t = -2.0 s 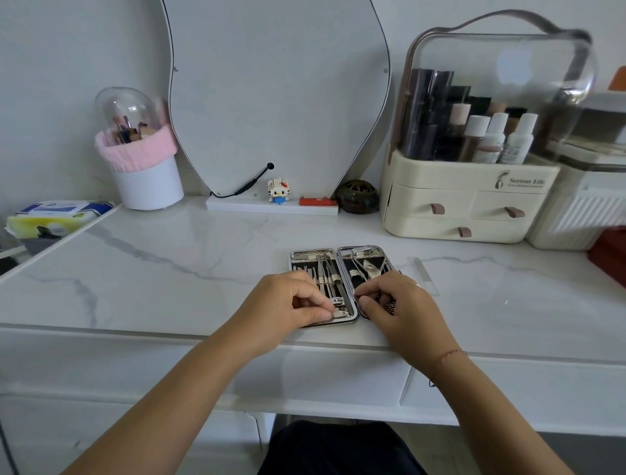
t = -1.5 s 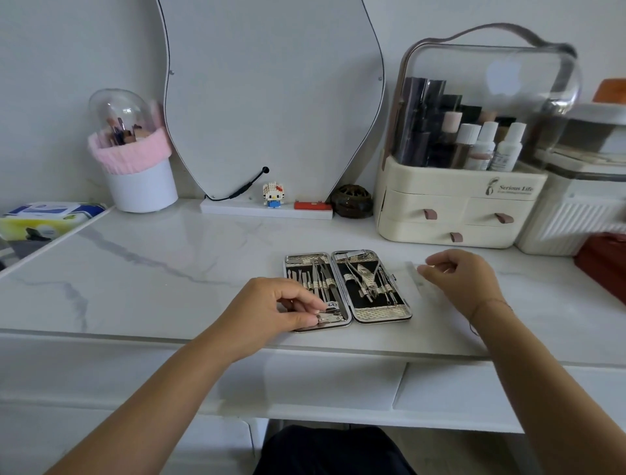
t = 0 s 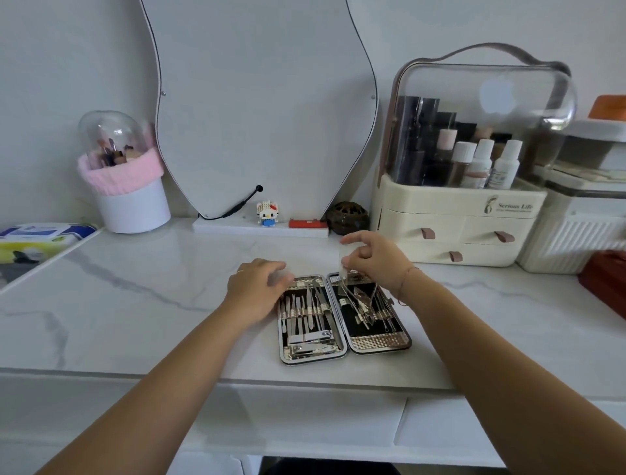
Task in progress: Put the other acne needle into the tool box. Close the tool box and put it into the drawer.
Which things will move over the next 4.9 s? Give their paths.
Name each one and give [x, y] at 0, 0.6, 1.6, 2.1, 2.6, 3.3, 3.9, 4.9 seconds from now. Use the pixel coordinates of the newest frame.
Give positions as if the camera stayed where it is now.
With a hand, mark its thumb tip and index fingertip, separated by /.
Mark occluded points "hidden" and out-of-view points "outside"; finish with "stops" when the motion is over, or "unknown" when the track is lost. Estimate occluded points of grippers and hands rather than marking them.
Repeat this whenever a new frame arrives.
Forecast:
gold manicure tool case: [340, 317] [342, 319] [320, 305] [309, 316] [312, 316] [311, 313] [313, 331] [328, 310]
translucent nail file: [344, 275] [342, 290] [323, 309] [323, 309] [323, 309] hidden hidden hidden
left hand: [291, 272]/[286, 265] [283, 274]/[290, 274] [270, 270]/[273, 272] [277, 268]/[280, 268] [241, 281]/[250, 287] [314, 282]/[326, 267] [304, 363]/[310, 310] [317, 336]/[320, 292]
right hand: [342, 261]/[340, 244] [338, 275]/[334, 267] [391, 280]/[384, 276] [363, 290]/[362, 283] [366, 301]/[363, 291] [345, 342]/[338, 337] [331, 327]/[331, 294] [367, 322]/[370, 288]

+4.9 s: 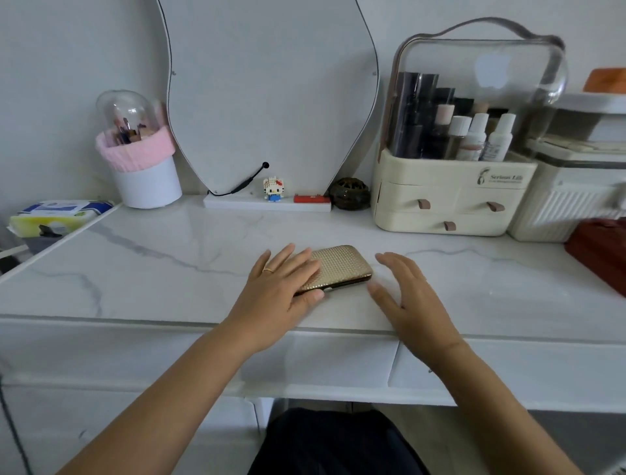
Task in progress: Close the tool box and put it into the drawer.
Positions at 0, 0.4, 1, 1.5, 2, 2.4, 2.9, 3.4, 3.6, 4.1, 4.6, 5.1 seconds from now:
gold manicure tool case: [331, 268] [322, 276] [322, 276] [322, 276] [322, 276] [322, 276] [322, 276] [343, 278] [437, 301] outside outside outside
white vanity drawer: [518, 374] [586, 377] [604, 385] outside outside outside outside stops
left hand: [321, 288]/[323, 254] [468, 361]/[461, 309] [474, 367]/[451, 319] [493, 400]/[476, 395] outside outside [375, 313]/[355, 285] [334, 302]/[307, 251] [427, 336]/[389, 268] outside/[609, 348] [604, 384]/[571, 366] outside/[575, 365]
right hand: [366, 278]/[369, 250] [520, 391]/[521, 392] [519, 416]/[518, 413] [586, 417]/[594, 396] outside outside [510, 337]/[501, 322] [370, 246]/[373, 255] [484, 266]/[473, 273] outside outside outside

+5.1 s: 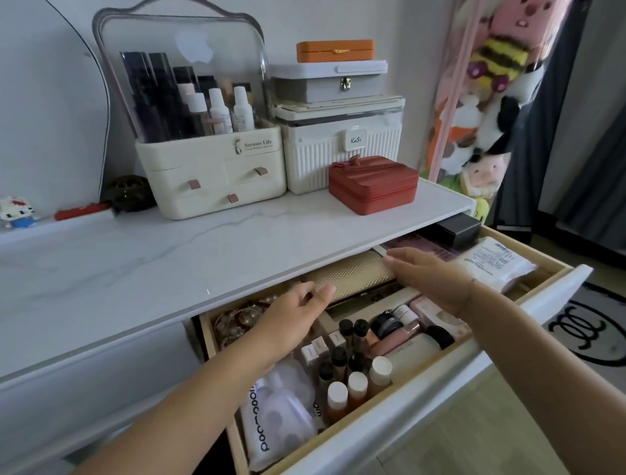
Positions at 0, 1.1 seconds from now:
white vanity drawer: [435, 377] [375, 286]
left hand: [336, 283]/[322, 278] [258, 323]/[240, 256]
right hand: [379, 263]/[380, 261] [320, 294]/[329, 243]

